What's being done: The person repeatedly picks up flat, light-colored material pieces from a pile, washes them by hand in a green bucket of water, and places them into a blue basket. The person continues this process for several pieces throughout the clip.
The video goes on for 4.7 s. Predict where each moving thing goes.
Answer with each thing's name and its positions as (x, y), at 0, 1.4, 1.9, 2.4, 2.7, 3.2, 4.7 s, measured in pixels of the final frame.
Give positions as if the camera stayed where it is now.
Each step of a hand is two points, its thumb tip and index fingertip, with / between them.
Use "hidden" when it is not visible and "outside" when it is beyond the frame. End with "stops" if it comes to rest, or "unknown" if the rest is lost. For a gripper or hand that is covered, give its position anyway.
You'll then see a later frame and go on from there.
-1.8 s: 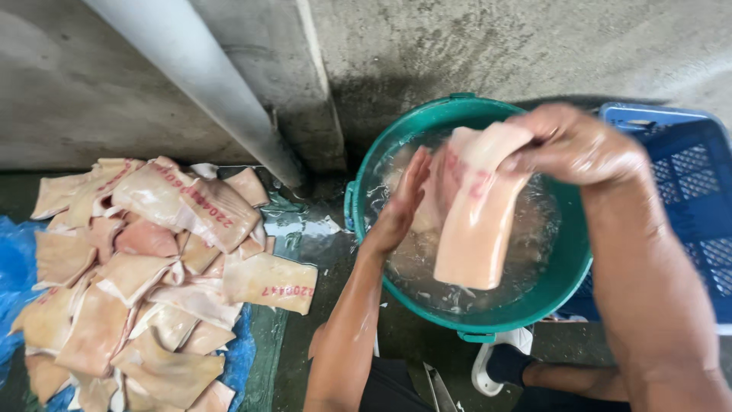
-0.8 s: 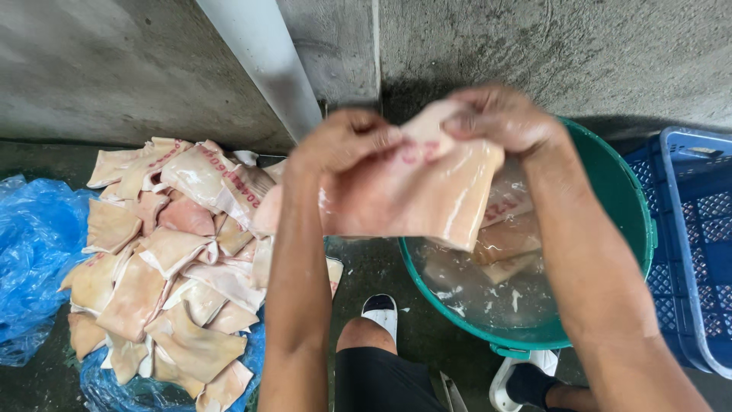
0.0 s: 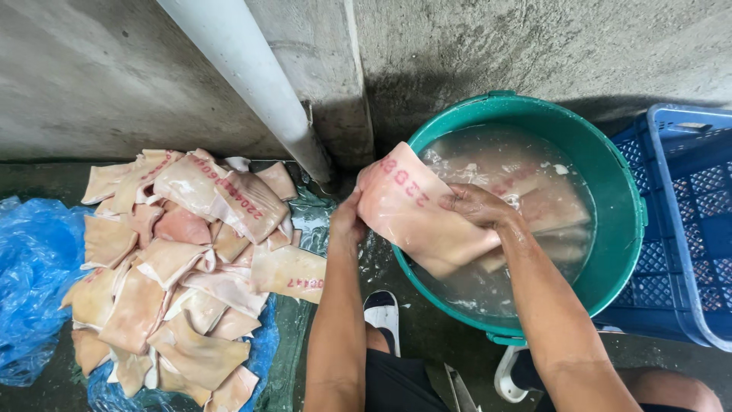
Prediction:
pink pork skin stamped 220825: (421, 212) (439, 210) (437, 203) (430, 205) (424, 200) (424, 184) (433, 188)
tan pork skin stamped 230437: hidden hidden (513, 125) (495, 179) (478, 187) (504, 196) (504, 178)
left hand: (357, 184)/(369, 183) (406, 231)/(373, 197) (402, 228)/(371, 197) (400, 226)/(376, 202) (415, 230)/(381, 211) (416, 215)/(410, 203) (470, 183)/(477, 198)
right hand: (441, 202)/(433, 198) (473, 188)/(459, 171) (543, 120)/(539, 114) (519, 164)/(506, 148) (472, 194)/(494, 161) (424, 238)/(420, 197) (524, 176)/(521, 170)

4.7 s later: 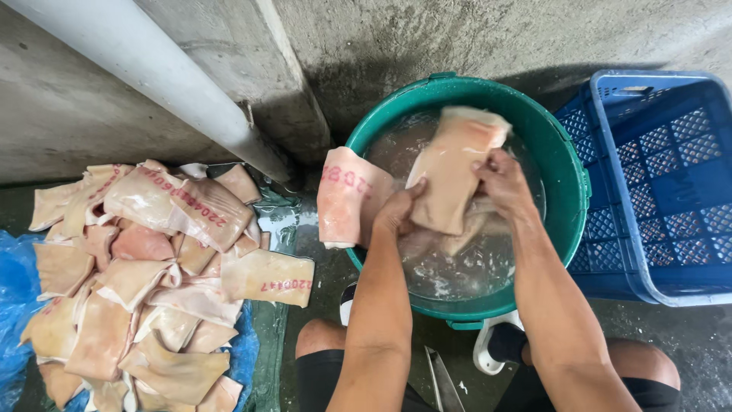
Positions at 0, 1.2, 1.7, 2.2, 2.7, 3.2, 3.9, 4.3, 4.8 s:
tan pork skin stamped 230437: (455, 169) (485, 194) (462, 204) (457, 200) (443, 171) (448, 184) (409, 184) (410, 190) (395, 190)
pale pork skin slab: hidden hidden hidden hidden (484, 240) (510, 161) (503, 178) stops
left hand: (425, 177)/(436, 190) (457, 231)/(446, 235) (451, 216)/(443, 221) (449, 206)/(442, 210) (446, 175)/(465, 180) (433, 174)/(430, 180) (397, 183)/(391, 170) (393, 199)/(390, 202) (404, 209)/(398, 198)
right hand: (475, 165)/(474, 158) (402, 212)/(410, 204) (451, 185)/(477, 154) (462, 182)/(478, 170) (450, 203)/(452, 185) (513, 184)/(516, 175) (436, 209)/(424, 183) (413, 215)/(408, 195) (405, 205)/(402, 195)

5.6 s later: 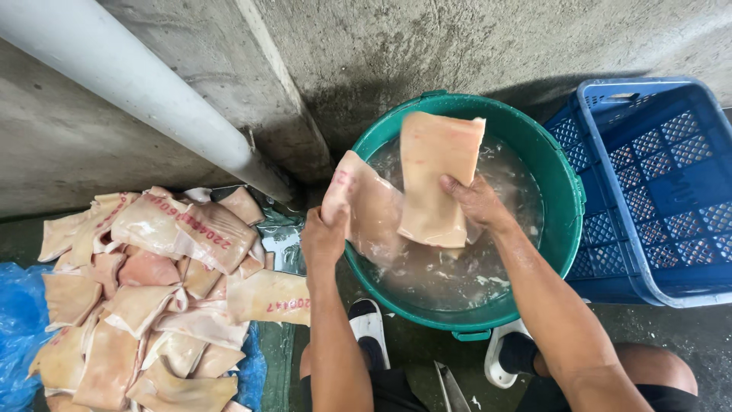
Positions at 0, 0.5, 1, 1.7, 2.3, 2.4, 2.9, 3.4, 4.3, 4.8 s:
pink pork skin stamped 220825: (364, 209) (380, 217) (401, 146) (420, 122) (422, 233) (422, 229) (427, 258) stops
tan pork skin stamped 230437: (438, 177) (448, 202) (462, 212) (468, 227) (477, 187) (497, 191) (459, 178) (430, 179) (451, 178) (440, 211)
left hand: (346, 208)/(322, 211) (335, 204)/(328, 215) (357, 88)/(370, 103) (434, 161)/(422, 162) (482, 271)/(472, 264) (475, 277)/(467, 269) (437, 191)/(435, 192) (411, 200)/(396, 203) (414, 218)/(402, 189) (440, 215)/(436, 190)
right hand: (442, 179)/(435, 170) (457, 190)/(480, 171) (440, 183)/(412, 155) (447, 187)/(446, 180) (488, 189)/(500, 170) (496, 180)/(515, 164) (472, 153)/(476, 142) (426, 192)/(427, 174) (436, 232)/(428, 214) (463, 192)/(454, 169)

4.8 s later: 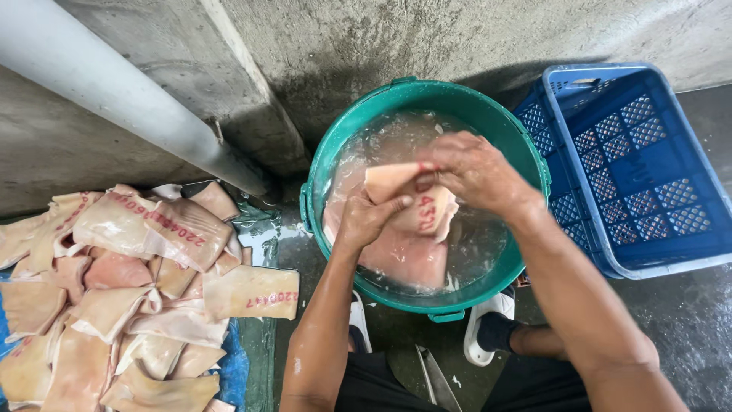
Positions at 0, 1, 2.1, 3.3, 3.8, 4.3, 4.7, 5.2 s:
pink pork skin stamped 220825: (400, 252) (424, 201) (451, 220) (444, 146) (505, 150) (471, 157) (517, 138) (537, 142)
tan pork skin stamped 230437: (412, 197) (370, 167) (416, 207) (442, 193) (445, 173) (445, 182) (483, 174) (492, 195)
left hand: (411, 200)/(408, 176) (370, 176)/(365, 163) (410, 205)/(410, 189) (417, 199)/(390, 153) (438, 188)/(422, 154) (436, 192)/(422, 165) (473, 191)/(453, 149) (456, 143)/(470, 141)
right hand: (432, 177)/(423, 154) (445, 190)/(483, 163) (447, 185)/(440, 174) (471, 177)/(504, 118) (479, 207)/(500, 146) (460, 201)/(464, 181) (501, 186)/(505, 170) (550, 192)/(563, 156)

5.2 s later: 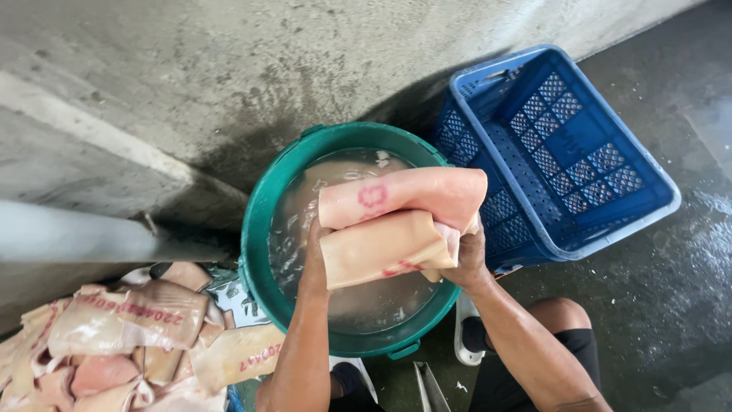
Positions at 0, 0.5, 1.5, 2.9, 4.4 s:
pink pork skin stamped 220825: (406, 192) (533, 149) (532, 211) (562, 209) hidden
tan pork skin stamped 230437: (387, 246) (474, 213) (521, 212) (554, 211) (549, 209)
left hand: (338, 207)/(357, 197) (475, 138)/(473, 126) (532, 192)/(525, 191) (579, 187)/(578, 145) (374, 248)/(346, 214)
right hand: (429, 237)/(436, 197) (537, 201)/(541, 182) (546, 209)/(553, 206) (580, 195)/(603, 193) (405, 203)/(436, 177)

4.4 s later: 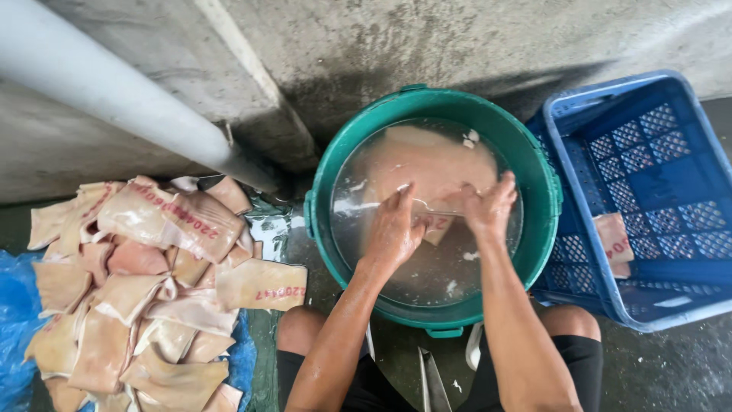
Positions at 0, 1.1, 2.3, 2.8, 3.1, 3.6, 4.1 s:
cream pork skin with red stamp: (429, 169) (362, 188) (443, 176) (418, 163) (423, 162) (417, 157) (401, 172)
whitish pork skin slab: hidden (380, 250) (390, 266) (382, 263) (396, 265) stops
left hand: (426, 223)/(410, 181) (363, 186)/(372, 186) (377, 219)/(372, 209) (373, 203)/(364, 200) (383, 232)/(378, 214) (377, 215)/(372, 184) (390, 205)/(353, 187)
right hand: (464, 188)/(505, 171) (393, 236)/(392, 197) (390, 195)/(398, 169) (387, 206)/(388, 174) (422, 178)/(431, 158) (388, 195)/(392, 173) (436, 155)/(447, 151)

